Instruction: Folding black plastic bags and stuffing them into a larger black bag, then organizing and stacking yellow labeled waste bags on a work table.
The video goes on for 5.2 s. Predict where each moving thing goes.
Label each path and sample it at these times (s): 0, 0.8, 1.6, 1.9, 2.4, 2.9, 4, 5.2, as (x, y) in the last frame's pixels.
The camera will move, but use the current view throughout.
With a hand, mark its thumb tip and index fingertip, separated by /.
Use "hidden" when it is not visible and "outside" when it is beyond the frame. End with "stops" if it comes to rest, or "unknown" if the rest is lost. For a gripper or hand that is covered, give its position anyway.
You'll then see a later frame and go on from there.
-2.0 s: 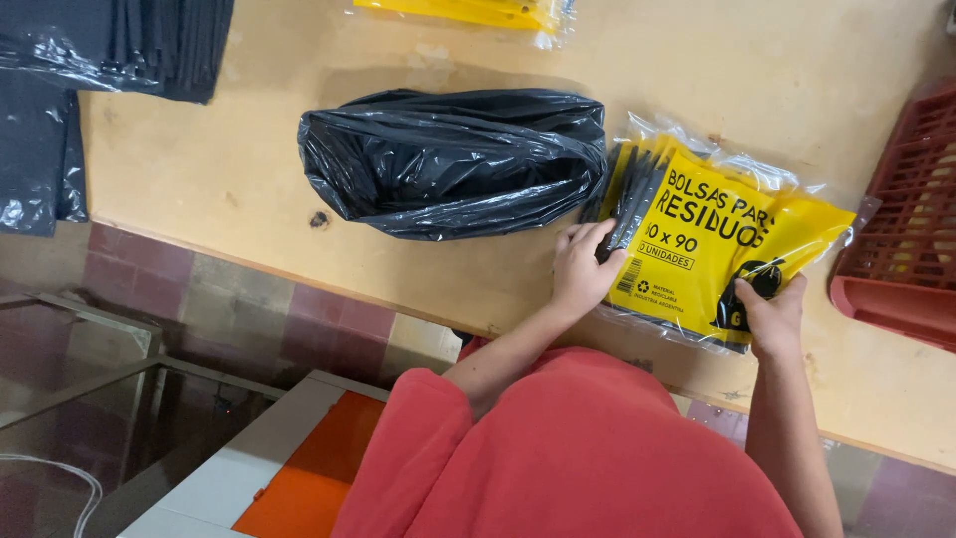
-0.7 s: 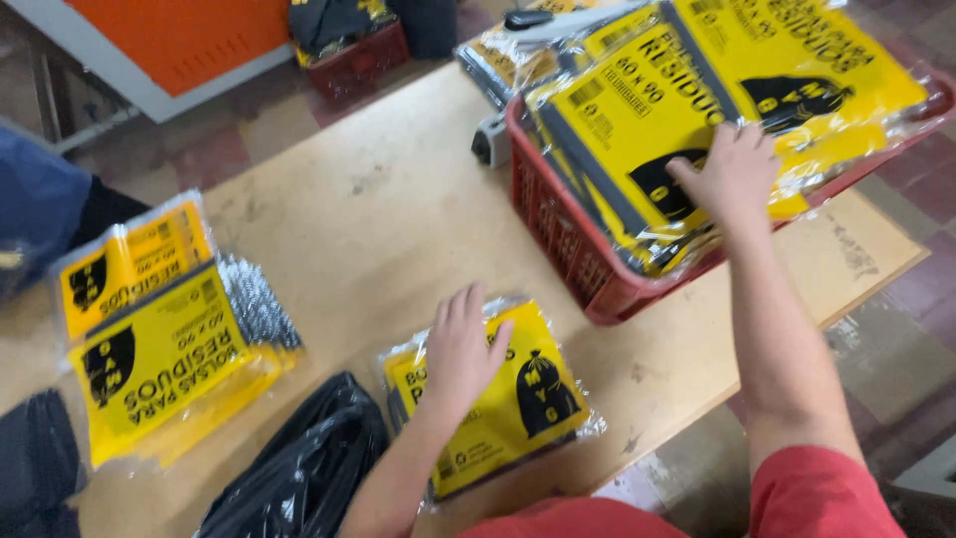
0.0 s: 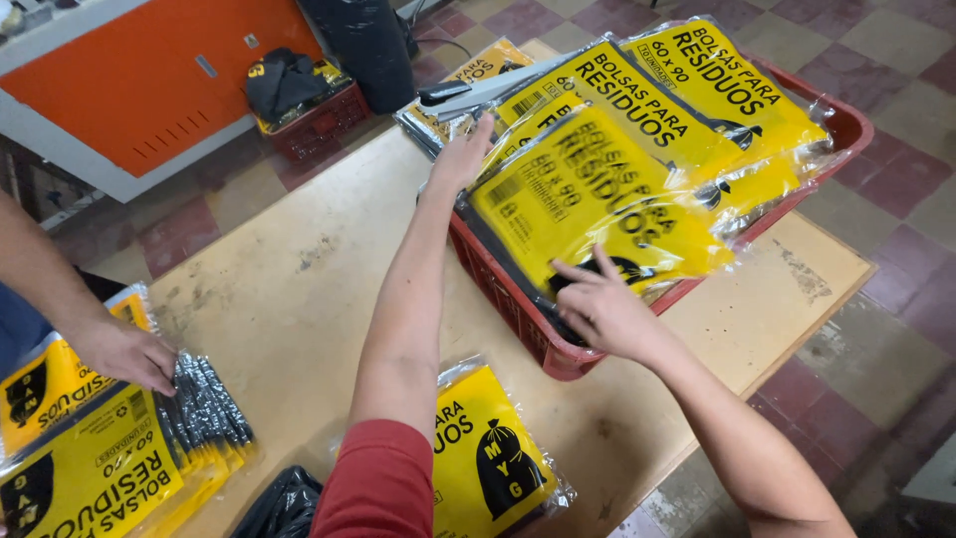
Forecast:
yellow waste bag packs: (597, 202) (628, 231) (475, 431) (461, 449) (477, 452) stops
yellow waste bag packs: hidden hidden hidden hidden (552, 224) (594, 200) (586, 183) outside
left hand: (499, 119)/(485, 141) (489, 313)/(462, 306) (365, 521)/(344, 511) (362, 513)/(321, 506) (474, 347)/(445, 311) (538, 162)/(520, 141) (520, 146)/(516, 125) outside
right hand: (561, 310)/(570, 314) (615, 293)/(637, 276) (482, 415)/(494, 435) (488, 401)/(499, 392) (585, 223)/(589, 213) (550, 305)/(553, 298) (548, 290)/(560, 264) (472, 476)/(459, 460)

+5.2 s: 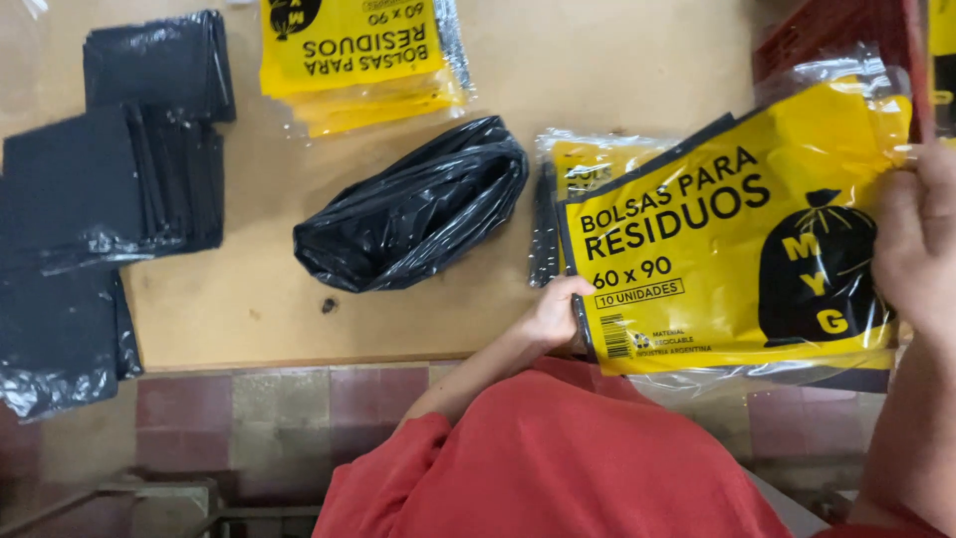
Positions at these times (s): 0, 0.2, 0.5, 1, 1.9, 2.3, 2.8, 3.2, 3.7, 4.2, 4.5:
large black plastic bag: (411, 206) (411, 206) (411, 206) (411, 206) (411, 206) (411, 206) (411, 206) (400, 221) (417, 242) (401, 256) (401, 256)
stack of yellow waste bag packs: (597, 167) (597, 167) (597, 167) (597, 167) (629, 211) (637, 207) (623, 227) (623, 227) (623, 227) (641, 240) (647, 242)
yellow waste bag packs: (732, 247) (716, 221) (665, 216) (681, 206) (636, 207) (634, 204) (631, 243) (631, 243) (631, 243) (657, 261) (660, 257)
left hand: (594, 283)/(617, 264) (597, 261)/(602, 245) (585, 232)/(573, 225) (579, 226)/(586, 226) (546, 217)/(529, 203) (571, 221)/(541, 195) (493, 224)/(487, 210) (370, 252)/(357, 237) (371, 274)/(371, 255) (578, 281)/(549, 261) (579, 271)/(534, 260)

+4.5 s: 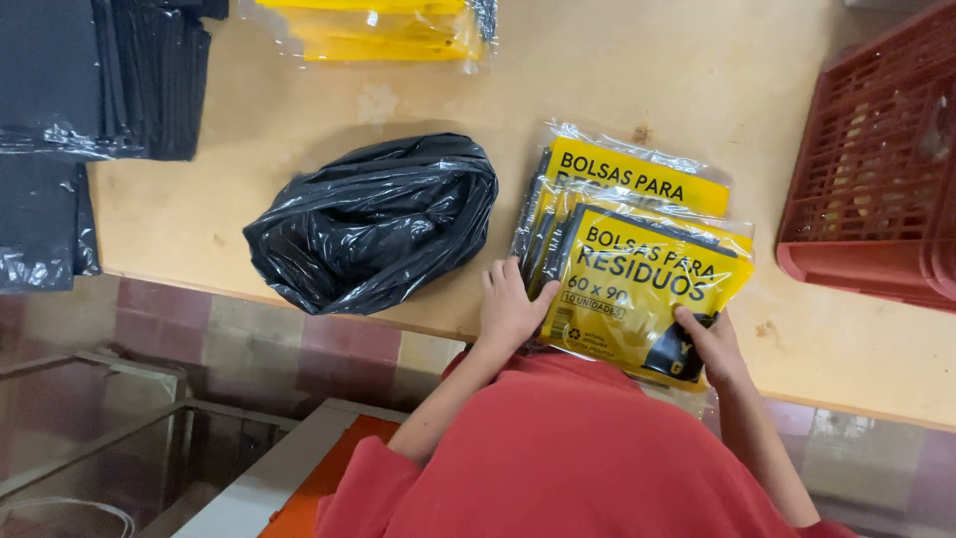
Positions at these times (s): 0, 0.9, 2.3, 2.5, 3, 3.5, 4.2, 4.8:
large black plastic bag: (373, 223) (373, 223) (373, 223) (373, 223) (373, 223) (373, 223) (373, 223) (320, 252)
stack of yellow waste bag packs: (639, 269) (691, 279) (620, 274) (614, 275) (621, 270) (609, 285) (426, 234) (372, 208)
yellow waste bag packs: (647, 291) (723, 313) (622, 278) (616, 281) (624, 279) (608, 298) (426, 244) (372, 214)
left hand: (559, 286)/(517, 260) (634, 313)/(609, 290) (577, 279)/(538, 258) (576, 279)/(532, 254) (547, 276)/(543, 259) (540, 291)/(542, 277) (349, 285)/(311, 254) (344, 315)/(340, 290)
right hand: (666, 297)/(685, 296) (724, 319)/(740, 316) (658, 208)/(706, 152) (580, 218)/(598, 182) (679, 260)/(686, 252) (663, 298)/(653, 286) (474, 239)/(494, 207) (398, 207)/(414, 181)

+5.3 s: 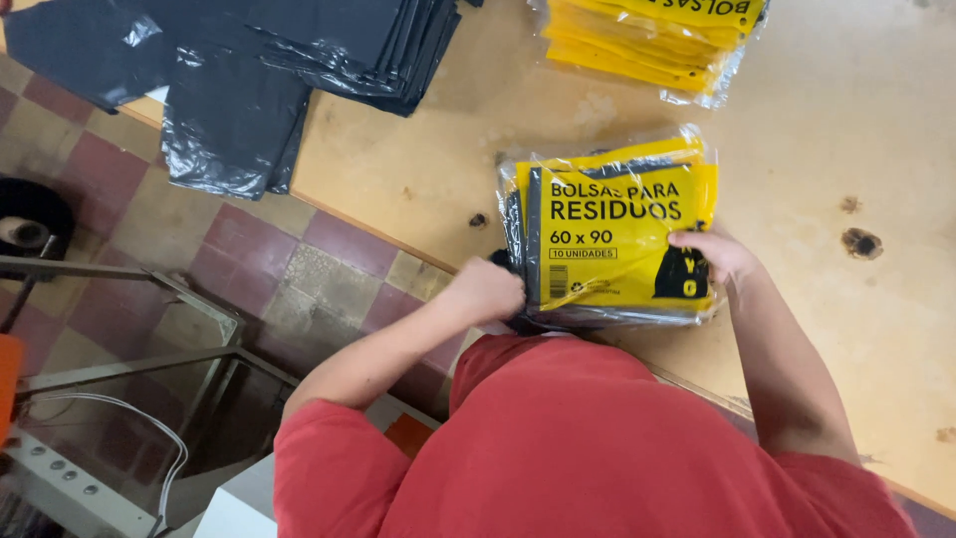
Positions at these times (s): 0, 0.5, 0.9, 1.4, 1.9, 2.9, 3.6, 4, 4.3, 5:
large black plastic bag: (511, 284) (499, 253) (499, 242) (568, 179) (530, 250) (572, 261) (595, 216) (596, 224) (595, 230) (583, 220)
stack of yellow waste bag packs: (615, 232) (609, 247) (605, 247) (619, 264) (627, 260) (654, 258) (714, 253) (714, 246) (712, 257) (685, 270)
yellow waste bag packs: (620, 239) (610, 259) (606, 254) (619, 267) (628, 263) (654, 261) hidden hidden hidden hidden
left hand: (507, 293)/(506, 299) (506, 199)/(496, 196) (511, 189)/(508, 191) (551, 180)/(548, 170) (520, 346)/(504, 339) (595, 170)/(584, 178) (634, 298)/(599, 238) (626, 275)/(620, 273) (527, 258)/(511, 258) (523, 277)/(525, 265)
right hand: (654, 238)/(658, 219) (643, 287)/(645, 252) (571, 205)/(596, 133) (539, 232)/(554, 204) (643, 259)/(670, 259) (622, 263)/(661, 254) (654, 279)/(676, 272) (656, 265)/(659, 273) (672, 273)/(665, 278) (671, 260)/(677, 273)

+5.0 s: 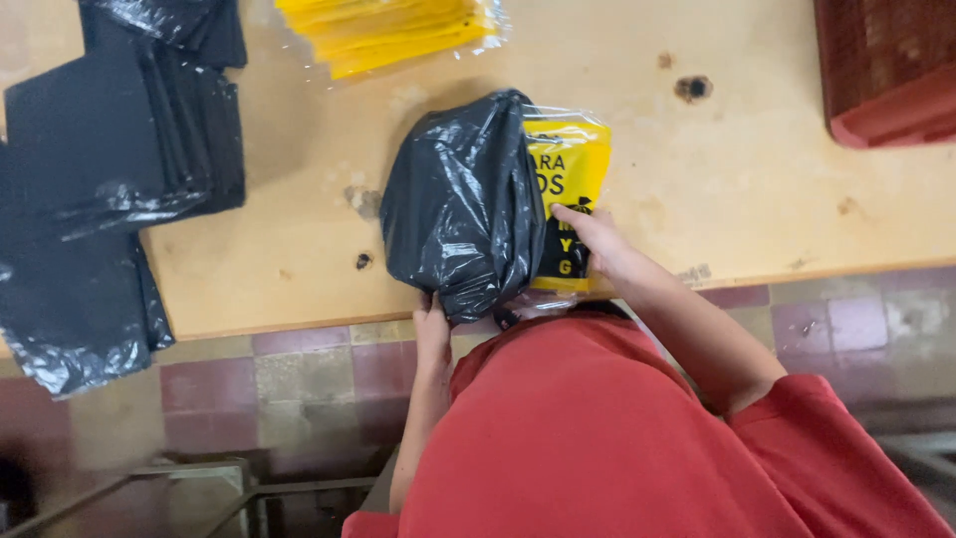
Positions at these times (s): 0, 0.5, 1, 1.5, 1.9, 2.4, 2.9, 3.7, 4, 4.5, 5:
large black plastic bag: (460, 206) (449, 212) (476, 200) (470, 211) (474, 210) (477, 217) (457, 203) (416, 211) (435, 232) (461, 228) (489, 205)
stack of yellow waste bag packs: (565, 202) (560, 200) (574, 166) (574, 164) (583, 153) (573, 169) (559, 180) (524, 193) (506, 215) (479, 198) (501, 201)
left hand: (437, 288)/(434, 276) (445, 300)/(440, 284) (462, 289)/(458, 299) (424, 270)/(424, 274) (434, 286)/(428, 297) (448, 296)/(440, 289) (557, 332)/(565, 323) (526, 317)/(516, 327) (545, 320)/(540, 306) (498, 295)/(487, 303) (552, 274)/(529, 286)
right hand: (544, 204)/(561, 208) (533, 218)/(536, 231) (545, 216)/(543, 221) (574, 237)/(573, 224) (591, 216)/(588, 215) (562, 235)/(563, 228) (555, 176)/(563, 192) (509, 202)/(509, 199) (503, 242)/(493, 240) (486, 136)/(507, 149) (508, 46)/(491, 45)

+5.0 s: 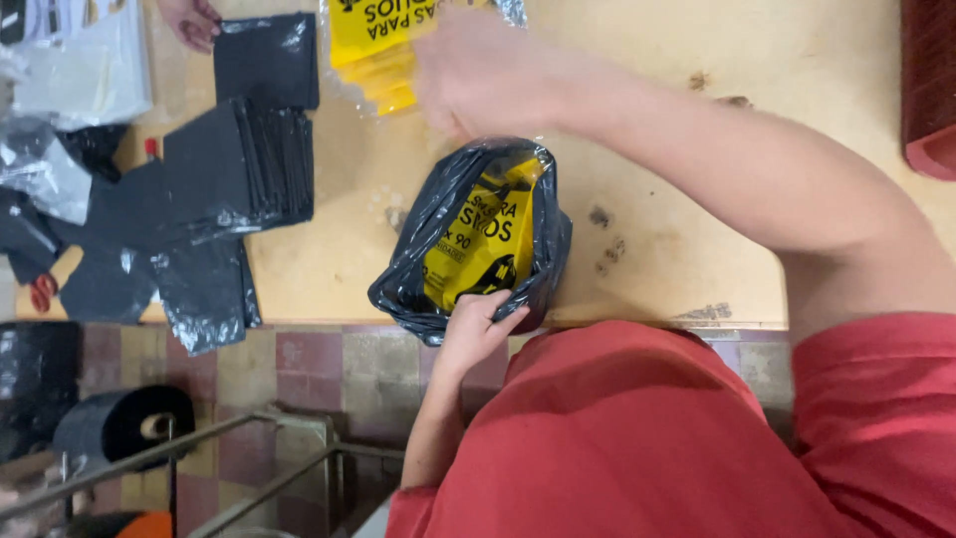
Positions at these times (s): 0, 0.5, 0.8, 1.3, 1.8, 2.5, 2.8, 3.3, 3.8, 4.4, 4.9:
large black plastic bag: (471, 242) (493, 238) (524, 217) (510, 179) (554, 212) (568, 221) (588, 203) (555, 180) (572, 207) (572, 180) (549, 185)
stack of yellow waste bag packs: (482, 239) (482, 239) (482, 239) (478, 140) (550, 195) (509, 187) (519, 185) (537, 182) (556, 179) hidden hidden
left hand: (524, 306)/(503, 315) (482, 232)/(489, 244) (502, 269)/(510, 247) (392, 202)/(364, 199) (477, 266)/(452, 248) (609, 171)/(598, 142) (618, 185)/(613, 165) (589, 213)/(584, 211) (512, 221)/(501, 204) (526, 178)/(518, 170) (536, 193)/(530, 202)
right hand: (461, 120)/(445, 122) (465, 133)/(468, 142) (568, 278)/(530, 242) (699, 99)/(707, 94) (645, 179)/(683, 148) (602, 57)/(588, 28) (627, 28)/(624, 8) (608, 127)/(592, 121) (598, 170)/(647, 169) (660, 151)/(685, 159) (644, 224)/(655, 223)

